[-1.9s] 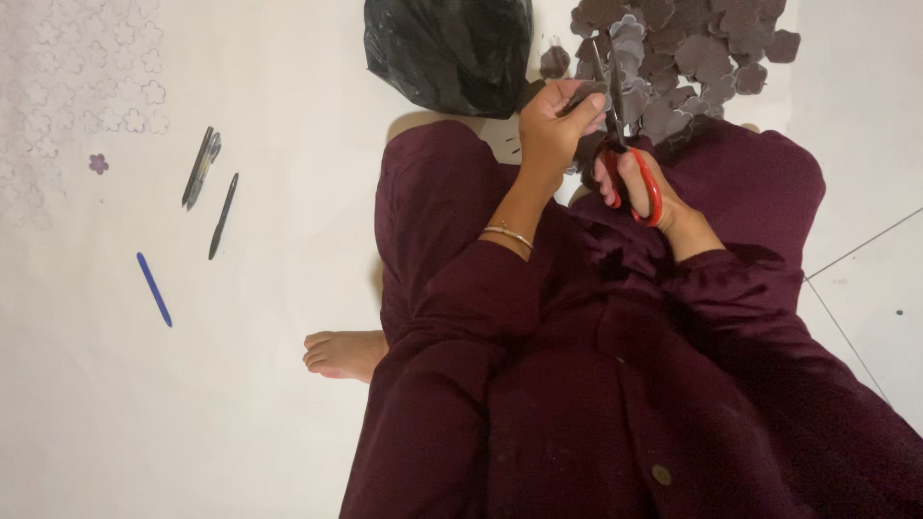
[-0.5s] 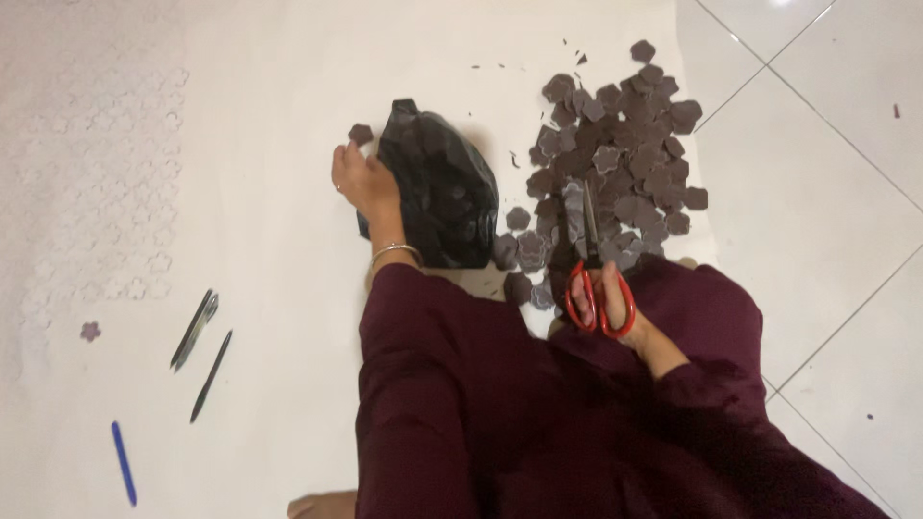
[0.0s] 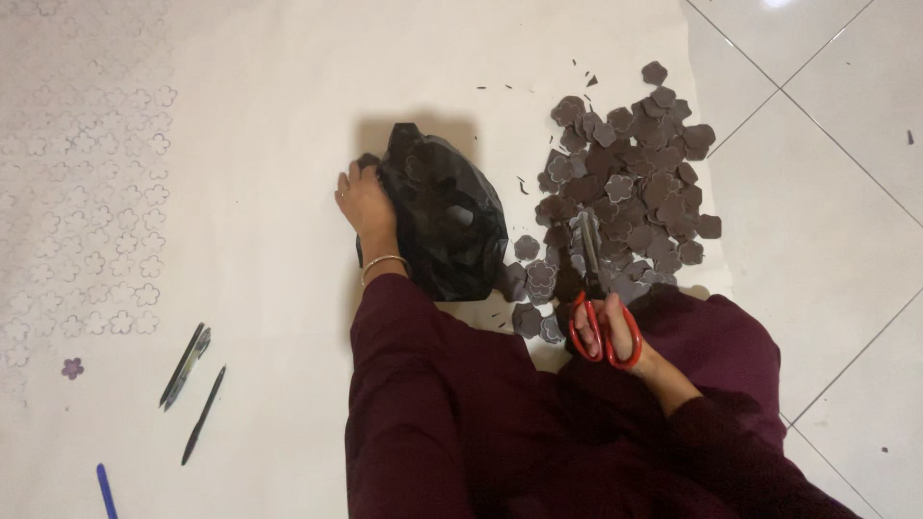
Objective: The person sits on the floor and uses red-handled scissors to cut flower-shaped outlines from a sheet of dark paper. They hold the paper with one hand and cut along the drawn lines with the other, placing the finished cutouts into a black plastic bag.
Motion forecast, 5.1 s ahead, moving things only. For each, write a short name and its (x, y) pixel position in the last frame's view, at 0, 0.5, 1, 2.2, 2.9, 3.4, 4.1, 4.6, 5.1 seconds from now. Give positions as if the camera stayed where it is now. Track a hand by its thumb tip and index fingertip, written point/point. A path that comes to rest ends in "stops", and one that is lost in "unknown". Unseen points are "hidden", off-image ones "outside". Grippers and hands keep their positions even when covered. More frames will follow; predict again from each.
red-handled scissors: (594, 288) (592, 287) (590, 270) (631, 267) (632, 274) (627, 275) (635, 273) stops
black plastic bag: (438, 216) (447, 223) (435, 232) (435, 232) (435, 232) (435, 232) (431, 230) (431, 229) (423, 239)
dark paper flower: (368, 161) (366, 158) (364, 153) (582, 279) (579, 277) (577, 277) hidden hidden hidden
left hand: (375, 175)/(373, 162) (381, 184)/(381, 175) (372, 161)/(370, 153) (571, 273)/(572, 266) (561, 264)/(571, 267) (569, 277)/(568, 264) (456, 231)/(440, 205) (408, 226)/(363, 211) (540, 266)/(544, 254)
right hand: (621, 294)/(582, 327) (613, 293)/(580, 326) (606, 274)/(572, 309) (586, 289)/(587, 294) (594, 290)/(591, 299) (588, 291)/(590, 298) (598, 286)/(595, 295) (606, 284)/(600, 290) (597, 282)/(589, 285)

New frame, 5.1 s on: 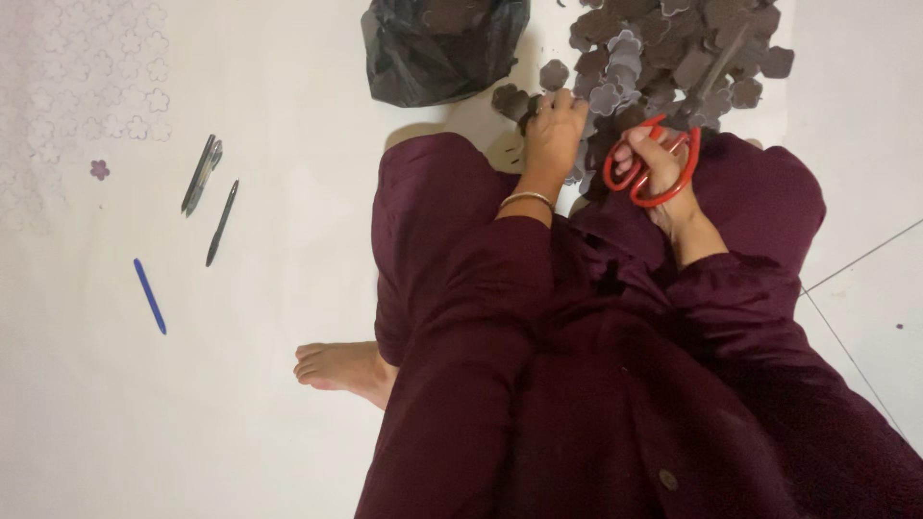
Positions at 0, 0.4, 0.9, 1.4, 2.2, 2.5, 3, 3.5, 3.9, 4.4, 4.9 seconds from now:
red-handled scissors: (685, 115) (676, 115) (661, 117) (678, 117) (702, 117) (675, 114) (623, 137) (623, 138) (629, 141) (632, 142) (625, 147)
dark paper flower: hidden (577, 96) (599, 135) (586, 104) (630, 122) (599, 106) (594, 96) (599, 96) (604, 98) (604, 97) (592, 90)
left hand: (574, 117)/(581, 104) (584, 91)/(585, 81) (591, 132)/(586, 115) (594, 107)/(590, 89) (614, 125)/(606, 104) (610, 106)/(600, 110) (602, 96)/(593, 93) (607, 98)/(597, 97) (613, 100)/(605, 96) (612, 100)/(606, 94) (601, 97)/(598, 91)
right hand: (636, 132)/(626, 137) (629, 132)/(623, 124) (609, 149)/(611, 153) (637, 125)/(637, 117) (650, 126)/(643, 130) (655, 122)/(626, 129) (615, 149)/(585, 154) (622, 151)/(582, 158) (639, 150)/(594, 167) (650, 156)/(602, 178) (643, 159)/(603, 183)

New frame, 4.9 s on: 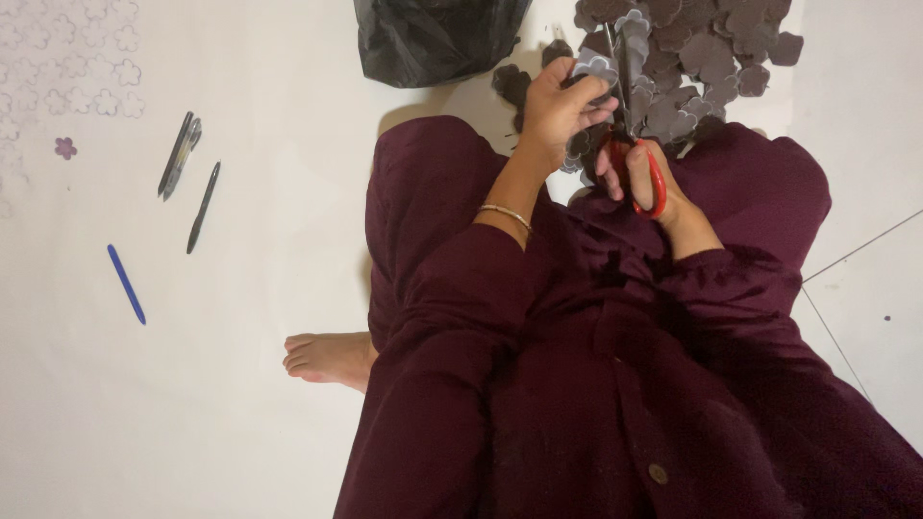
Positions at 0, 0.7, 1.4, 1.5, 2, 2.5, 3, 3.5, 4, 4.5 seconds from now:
left hand: (602, 81)/(599, 74) (601, 76)/(589, 52) (600, 77)/(588, 49) (602, 80)/(590, 52) (608, 82)/(593, 56) (611, 84)/(597, 59) (606, 82)/(597, 53) (597, 81)/(593, 50) stops

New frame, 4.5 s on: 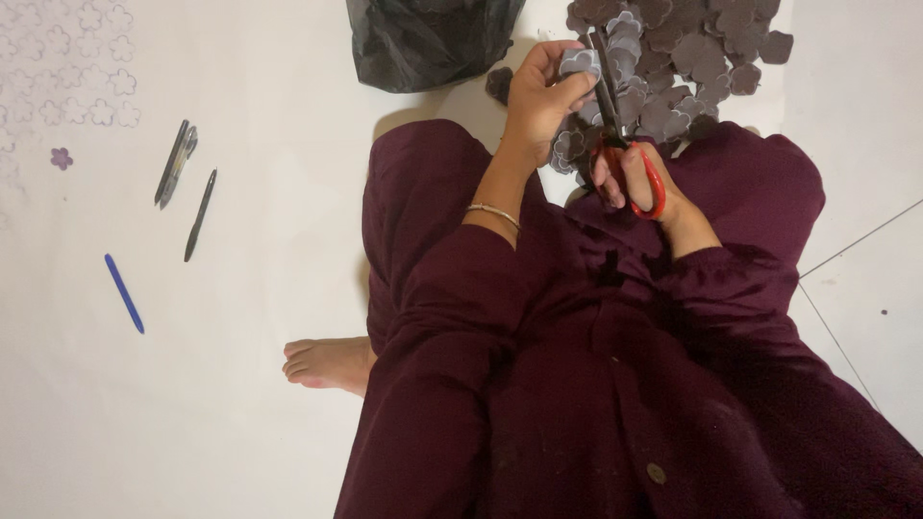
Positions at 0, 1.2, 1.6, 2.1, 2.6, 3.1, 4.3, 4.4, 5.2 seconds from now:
dark paper flower: (580, 66) (585, 72) (583, 69) (585, 72) (593, 81) stops
left hand: (589, 76)/(581, 49) (592, 86)/(584, 47) (590, 79)/(579, 45) (593, 83)/(583, 48) (603, 88)/(591, 56) (603, 88)/(594, 54) (601, 86)/(597, 76) stops
right hand: (637, 149)/(601, 181) (651, 147)/(598, 178) (653, 152)/(593, 178) (644, 151)/(598, 179) (650, 144)/(597, 176) (649, 143)/(605, 180) (628, 151)/(579, 151) (630, 153)/(578, 153) (649, 148)/(593, 172)

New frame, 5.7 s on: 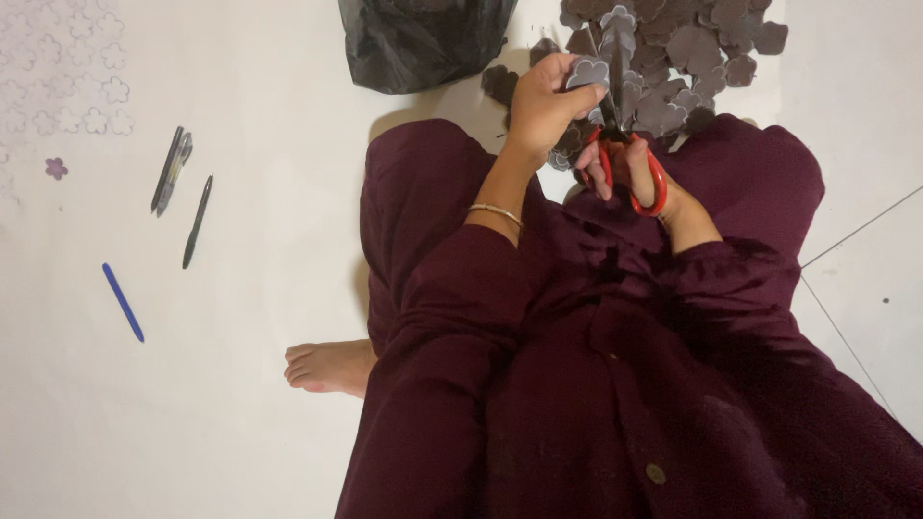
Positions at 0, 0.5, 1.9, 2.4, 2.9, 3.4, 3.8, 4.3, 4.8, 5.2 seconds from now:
red-handled scissors: (616, 131) (615, 131) (612, 133) (616, 133) (613, 137) (615, 135) (616, 133) (650, 103) (683, 94) (670, 99)
dark paper flower: (587, 75) (586, 75) (586, 71) (585, 75) (587, 78) (586, 77) (584, 77) (595, 87) (615, 120) (590, 78)
left hand: (598, 90)/(594, 68) (596, 90)/(592, 68) (596, 79)/(590, 71) (595, 82)/(589, 73) (598, 87)/(592, 74) (596, 87)/(593, 73) (595, 86)/(590, 76) (594, 89)/(595, 80) (608, 125)/(607, 119) (596, 92)/(592, 89)
right hand: (654, 141)/(580, 167) (655, 141)/(579, 167) (636, 138)/(584, 171) (641, 147)/(607, 180) (647, 145)/(594, 175) (647, 147)/(610, 184) (648, 145)/(618, 187) (614, 128)/(609, 131) (634, 115)/(630, 124) (643, 114)/(624, 108)

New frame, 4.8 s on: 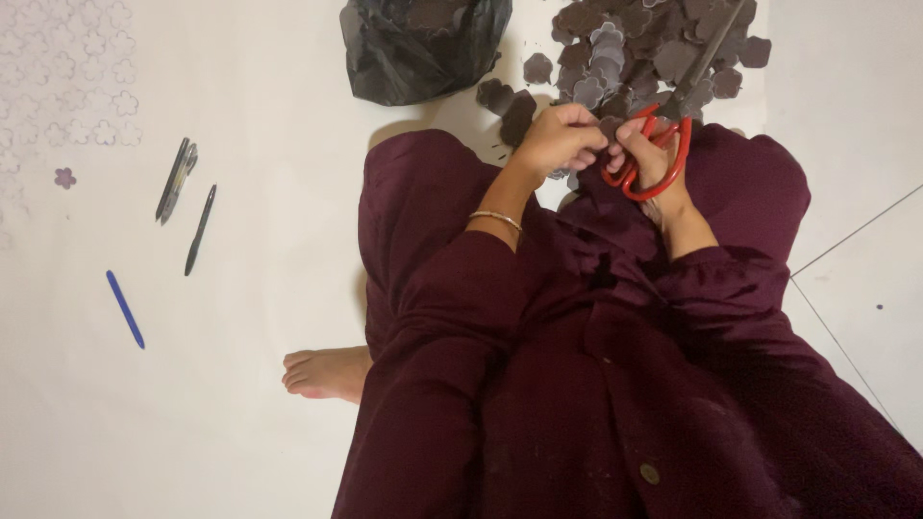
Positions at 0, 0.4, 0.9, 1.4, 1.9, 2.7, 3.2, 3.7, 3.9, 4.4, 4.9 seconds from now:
red-handled scissors: (672, 107) (659, 112) (612, 132) (604, 139) (600, 139) (609, 141) (612, 141) (609, 140) stops
dark paper flower: (607, 133) (582, 93) (577, 77) (584, 84) (582, 83) (586, 88) (587, 85) (577, 80) (575, 78) (568, 77) (565, 77)
left hand: (601, 137)/(599, 132) (588, 106)/(584, 103) (582, 90)/(575, 91) (593, 97)/(581, 97) (592, 93)/(580, 98) (595, 98)/(586, 98) (594, 97)/(588, 94) (582, 94)/(578, 92) (578, 92)/(577, 88) (568, 90)/(568, 89) (562, 89)/(563, 88)
right hand: (625, 128)/(621, 136) (633, 126)/(615, 121) (612, 141)/(576, 147) (610, 152)/(568, 160) (608, 156)/(564, 161) (627, 148)/(584, 177) (627, 148)/(591, 177) (629, 149)/(596, 183) (629, 148)/(596, 184) (628, 149)/(596, 187) (630, 147)/(598, 194)

